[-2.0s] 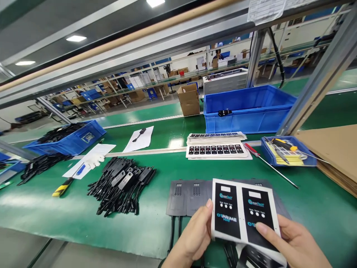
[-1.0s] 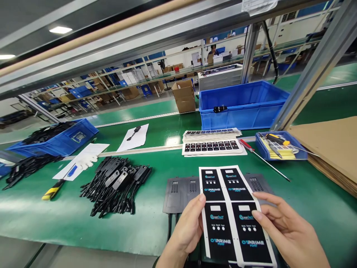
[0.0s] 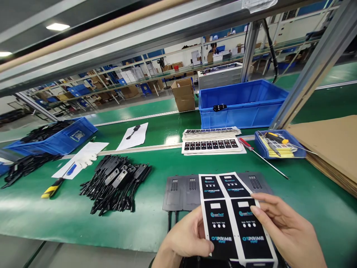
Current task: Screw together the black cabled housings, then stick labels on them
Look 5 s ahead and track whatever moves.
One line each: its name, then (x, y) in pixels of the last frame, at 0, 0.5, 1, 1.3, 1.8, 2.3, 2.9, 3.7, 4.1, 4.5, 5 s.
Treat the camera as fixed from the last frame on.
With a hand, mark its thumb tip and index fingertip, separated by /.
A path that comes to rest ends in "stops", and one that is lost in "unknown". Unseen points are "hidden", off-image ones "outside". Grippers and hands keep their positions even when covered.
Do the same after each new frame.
white label backing sheet: (233, 220) (235, 218) (238, 220) (233, 214) (236, 200) (227, 210) (223, 214) (219, 204) (214, 196) stops
black Prime label: (250, 229) (252, 224) (255, 226) (245, 215) (251, 212) (243, 213) (242, 218) (273, 221) (279, 185) (264, 184) (263, 183)
black Prime label: hidden (254, 263) (257, 265) (257, 258) (256, 259) (255, 260) (251, 264) (240, 245) (242, 226) (238, 222) (235, 217)
black Prime label: (220, 229) (220, 217) (223, 220) (221, 217) (226, 198) (214, 214) (210, 216) (204, 204) (202, 197) stops
left hand: (220, 257)/(230, 211) (226, 218)/(222, 196) (220, 213)/(225, 201) (218, 202)/(224, 204) (219, 200)/(230, 198) (204, 194)/(217, 193) (204, 196)/(216, 193) (202, 188)/(208, 188) (202, 191)/(189, 177) (257, 228)/(255, 204) (266, 237)/(261, 205)
right hand: (252, 209)/(252, 199) (257, 207)/(258, 198) (260, 207)/(260, 199) (248, 198)/(246, 182) outside/(194, 202) (290, 226)/(276, 236) (253, 201)/(245, 189) (283, 198)/(283, 206) (285, 169)/(284, 175) (260, 169)/(261, 174) (259, 169)/(259, 174)

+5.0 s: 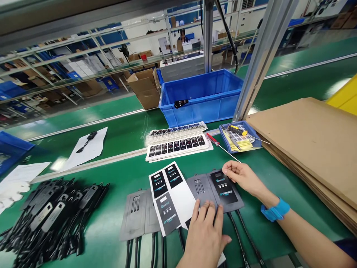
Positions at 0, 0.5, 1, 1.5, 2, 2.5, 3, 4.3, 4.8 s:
white label backing sheet: (181, 205) (181, 205) (181, 205) (181, 205) (183, 208) (182, 204) (181, 212) (168, 206) (168, 206)
black Prime label: (194, 239) (191, 233) (191, 233) (191, 233) (191, 233) (201, 246) outside (199, 195) (200, 194)
black Prime label: (167, 213) (167, 213) (167, 213) (167, 213) (165, 218) (152, 219) stops
black cabled housing: (225, 191) (225, 191) (225, 191) (225, 193) (220, 197) (215, 202) stops
left hand: (232, 240)/(227, 205) (233, 238)/(225, 206) (235, 238)/(225, 206) (234, 235)/(225, 205) (155, 218)/(163, 209) (181, 227)/(187, 216) (177, 224)/(183, 221) (204, 231)/(201, 213) (204, 231)/(201, 213)
right hand: (222, 169)/(223, 173) (220, 170)/(222, 173) (221, 173)/(221, 171) (229, 199)/(229, 172) (214, 215)/(211, 214) (206, 219)/(200, 217) (245, 217)/(250, 226) (200, 177)/(202, 180) (201, 179)/(201, 179)

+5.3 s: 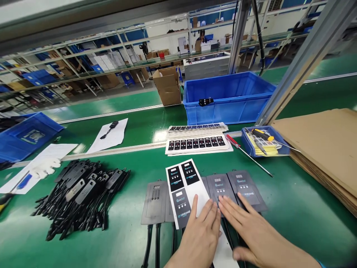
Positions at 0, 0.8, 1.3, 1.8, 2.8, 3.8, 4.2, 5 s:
white label backing sheet: (193, 197) (193, 197) (193, 197) (193, 197) (194, 204) (194, 195) (180, 160) (155, 159)
black Prime label: (181, 206) (181, 206) (181, 206) (181, 206) (178, 214) (170, 246) (188, 207) (190, 199)
left hand: (225, 227)/(221, 211) (218, 224)/(219, 213) (220, 227)/(219, 214) (220, 228)/(220, 215) (175, 177)/(168, 162) (182, 185)/(186, 173) (152, 160)/(153, 153) (189, 235)/(192, 216)
right hand: (231, 254)/(218, 207) (228, 198)/(221, 174) (223, 167)/(212, 169) (231, 166)/(219, 166) (198, 209)/(194, 210) (198, 202)/(186, 200) (215, 184)/(212, 189) (196, 178)/(199, 183)

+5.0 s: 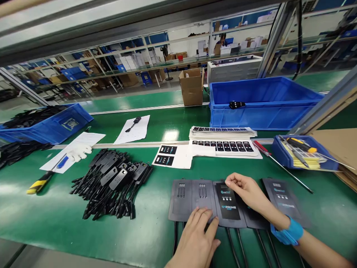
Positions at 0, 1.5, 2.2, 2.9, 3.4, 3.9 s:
black Prime label: (228, 202) (231, 209) stops
black cabled housing: (204, 197) (204, 197) (206, 202) (206, 205) (203, 198) (204, 204)
black cabled housing: (254, 215) (254, 215) (250, 204) (251, 204) hidden hidden
left hand: (216, 239)/(219, 219) (217, 233)/(229, 221) (200, 219)/(194, 185) (209, 234)/(200, 188) (221, 239)/(213, 201) (197, 188)/(197, 190)
right hand: (226, 181)/(227, 187) outside/(224, 217) (249, 209)/(261, 179) (251, 219)/(256, 184) unknown

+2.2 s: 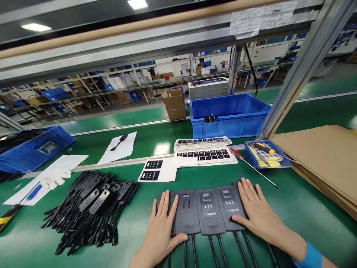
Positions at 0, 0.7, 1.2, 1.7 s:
black cabled housing: (187, 211) (186, 215) (187, 209) (180, 213)
left hand: (186, 232)/(178, 196) (194, 246)/(184, 199) (210, 251)/(199, 211) (180, 199)/(180, 201)
right hand: (231, 214)/(237, 182) (234, 223)/(234, 187) unknown

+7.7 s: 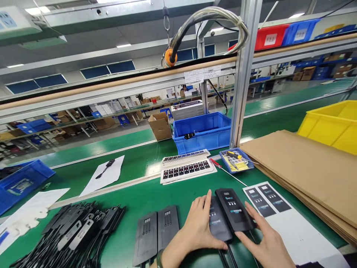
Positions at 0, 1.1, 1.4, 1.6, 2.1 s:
black Prime label: (233, 208) (215, 212) (215, 212) (214, 211) (215, 204)
black cabled housing: (146, 237) (136, 253) (145, 254) (152, 237) (174, 234)
black cabled housing: (168, 228) (145, 223) (144, 235) (143, 232) (165, 231)
black cabled housing: (216, 222) (212, 228) (212, 228) (209, 227) (207, 219)
black cabled housing: (225, 217) (214, 222) (214, 222) (212, 221) (211, 212)
black cabled housing: (235, 211) (217, 216) (217, 216) (215, 215) (216, 208)
left hand: (229, 255)/(210, 190) (150, 254)/(149, 197) outside/(148, 211) (153, 245)/(137, 223) (178, 253)/(152, 219)
right hand: (240, 226)/(244, 203) (240, 235)/(240, 213) (233, 231)/(233, 209) (213, 237)/(215, 205) (214, 229)/(216, 198)

